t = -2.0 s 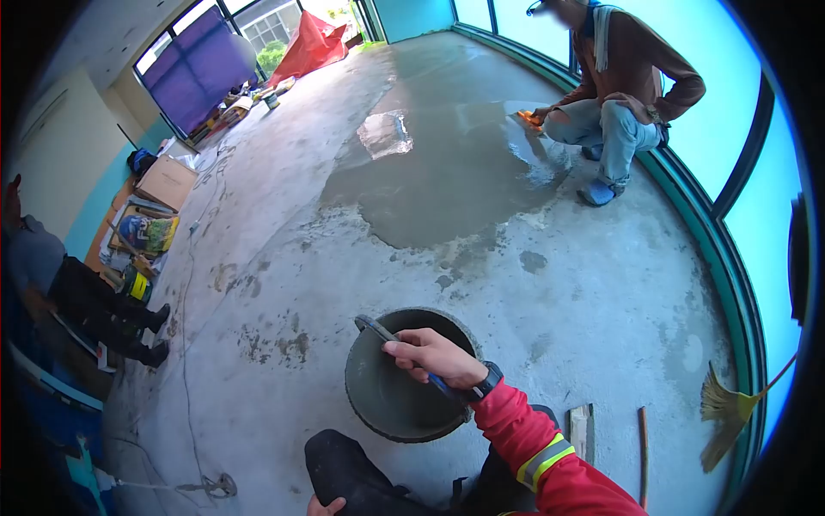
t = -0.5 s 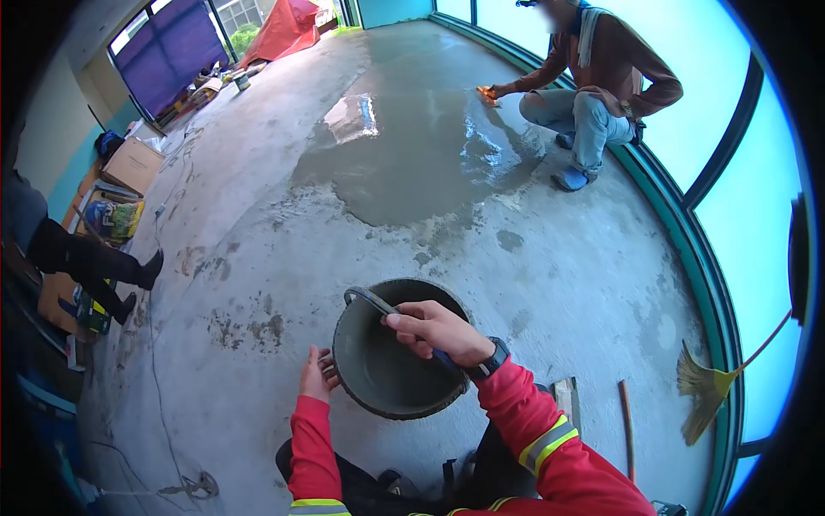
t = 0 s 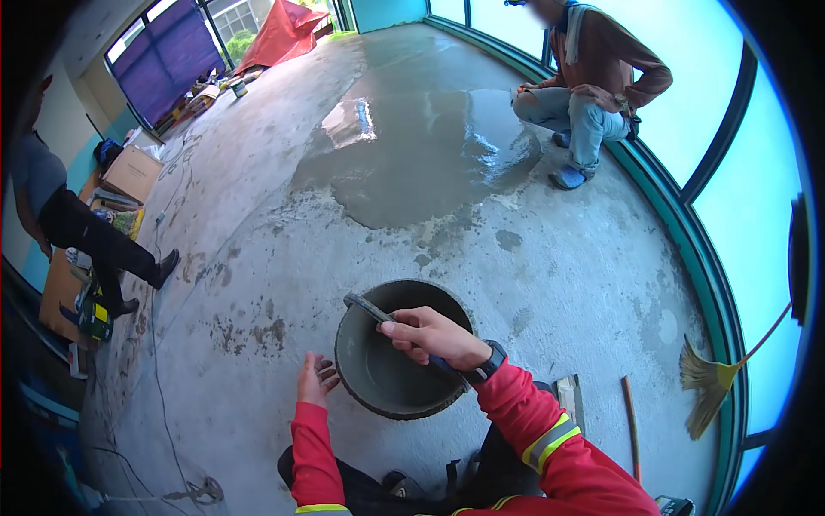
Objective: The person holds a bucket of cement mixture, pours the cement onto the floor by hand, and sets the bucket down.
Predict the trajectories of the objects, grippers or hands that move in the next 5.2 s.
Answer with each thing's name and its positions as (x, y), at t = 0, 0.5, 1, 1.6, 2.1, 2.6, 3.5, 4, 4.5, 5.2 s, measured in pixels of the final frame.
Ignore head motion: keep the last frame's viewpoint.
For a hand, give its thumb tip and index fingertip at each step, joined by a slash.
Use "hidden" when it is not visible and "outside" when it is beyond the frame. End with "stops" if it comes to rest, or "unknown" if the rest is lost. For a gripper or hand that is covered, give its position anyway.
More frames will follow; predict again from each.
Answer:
left hand: (306, 352)/(322, 356) (304, 347)/(317, 350) (303, 344)/(315, 348) (304, 342)/(314, 346) (302, 343)/(312, 347) (306, 345)/(309, 348) (306, 346)/(302, 348) stops

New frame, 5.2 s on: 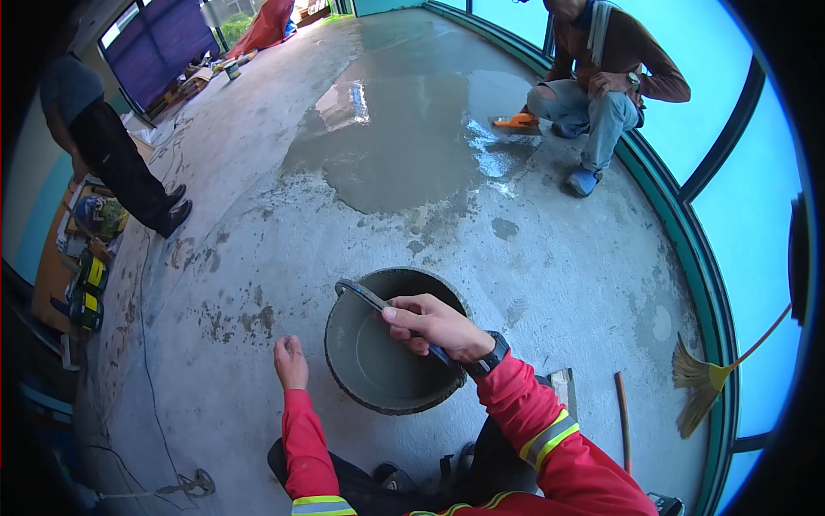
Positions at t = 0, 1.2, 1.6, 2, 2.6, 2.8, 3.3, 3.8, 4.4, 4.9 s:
round cement bucket with handle: (397, 341) (390, 345) (392, 342) (396, 340) (400, 339) (401, 339) (394, 333) (398, 322) (503, 224) (553, 118)
left hand: (292, 337)/(289, 338) (293, 336)/(288, 337) (291, 336)/(285, 336) (292, 335)/(287, 335) (291, 335)/(287, 336) (291, 335)/(287, 336) (309, 354)/(333, 364) (305, 364)/(340, 374) (405, 284)/(434, 306) (489, 147)/(508, 174)
right hand: (386, 310)/(395, 330) (385, 311)/(393, 331) (385, 310)/(396, 331) (386, 311)/(388, 328) (387, 310)/(395, 328) (387, 311)/(395, 329) (375, 304)/(387, 321) (377, 301)/(404, 315) (513, 169)/(526, 189) (561, 79)/(574, 97)

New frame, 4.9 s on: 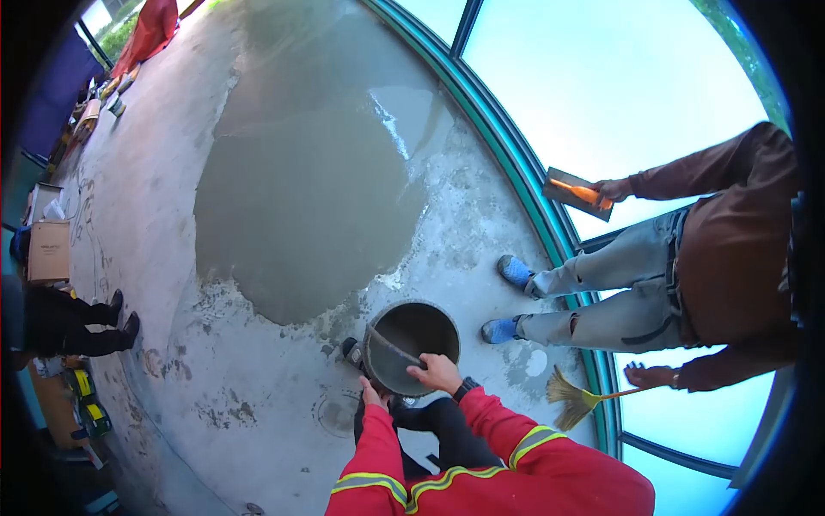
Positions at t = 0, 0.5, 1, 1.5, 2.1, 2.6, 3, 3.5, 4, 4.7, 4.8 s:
round cement bucket with handle: (410, 348) (441, 268) (465, 213) (481, 175) (481, 159) (482, 156) (481, 156) (479, 155) (478, 159) (473, 194) (468, 199)
left hand: (360, 375)/(377, 374) (390, 299)/(402, 303) (430, 251)/(438, 262) (456, 202)/(463, 216) (459, 171)/(465, 183) (461, 154)/(466, 167) (461, 154)/(464, 170) (459, 153)/(462, 170) (457, 168)/(462, 184) (444, 231)/(456, 240) (440, 241)/(453, 246)
right hand: (410, 367)/(423, 366) (449, 269)/(459, 272) (477, 201)/(485, 206) (490, 156)/(494, 161) (485, 146)/(489, 149) (485, 148)/(485, 149) (483, 148)/(484, 149) (483, 148)/(483, 149) (483, 158)/(484, 159) (480, 188)/(485, 189) (476, 193)/(482, 194)

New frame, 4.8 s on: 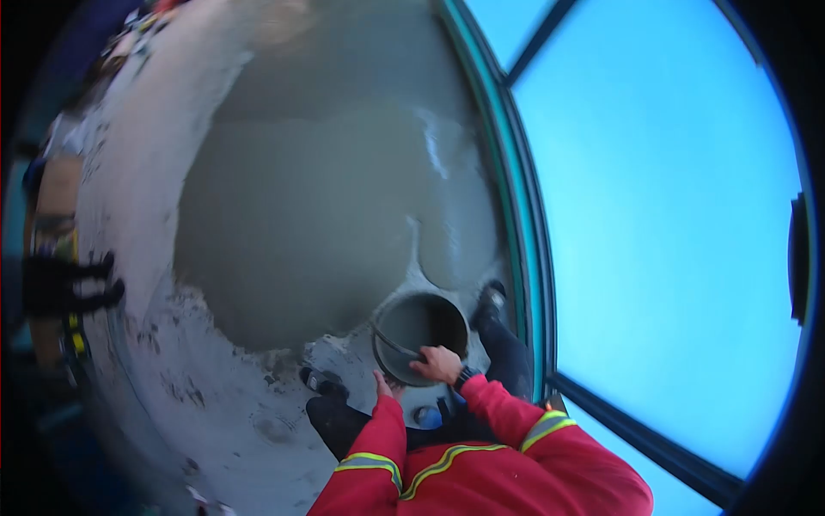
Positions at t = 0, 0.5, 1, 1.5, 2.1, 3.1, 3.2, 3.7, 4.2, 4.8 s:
round cement bucket with handle: (419, 338) (323, 392) (248, 433) (248, 448) (260, 464) (255, 468) stops
left hand: (373, 367)/(393, 366) (298, 405)/(319, 399) (239, 428)/(265, 428) (223, 454)/(219, 444) (228, 480)/(219, 467) (234, 418)/(237, 412) (225, 421)/(231, 416) (208, 425)/(213, 424) (211, 418)/(216, 417) (211, 418)/(216, 416)
right hand: (412, 364)/(425, 358) (311, 427)/(328, 418) (244, 450)/(256, 446) (241, 460)/(253, 457) (255, 476)/(265, 473) stops

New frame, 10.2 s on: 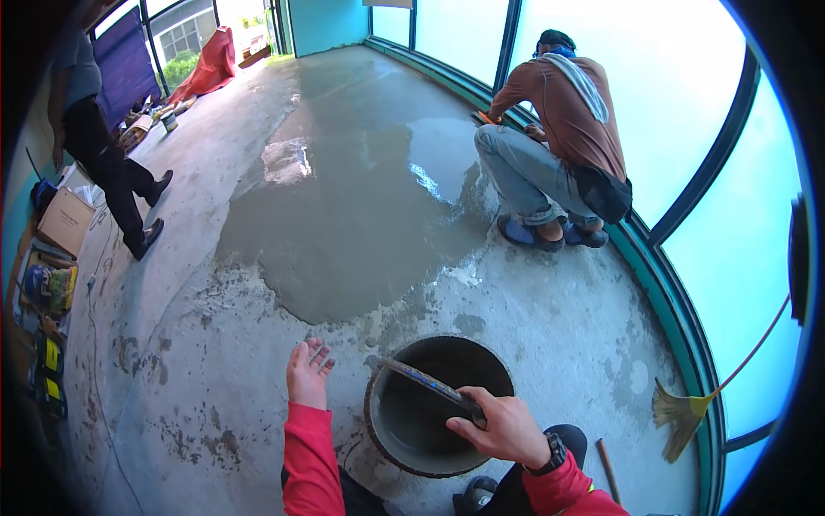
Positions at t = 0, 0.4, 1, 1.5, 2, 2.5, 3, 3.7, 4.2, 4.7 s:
left hand: (301, 345)/(310, 343) (317, 346)/(319, 347) (334, 345)/(334, 358) (337, 351)/(332, 346) (339, 351)/(335, 346) (336, 353)/(332, 348) (335, 353)/(332, 349) (341, 353)/(337, 350) stops

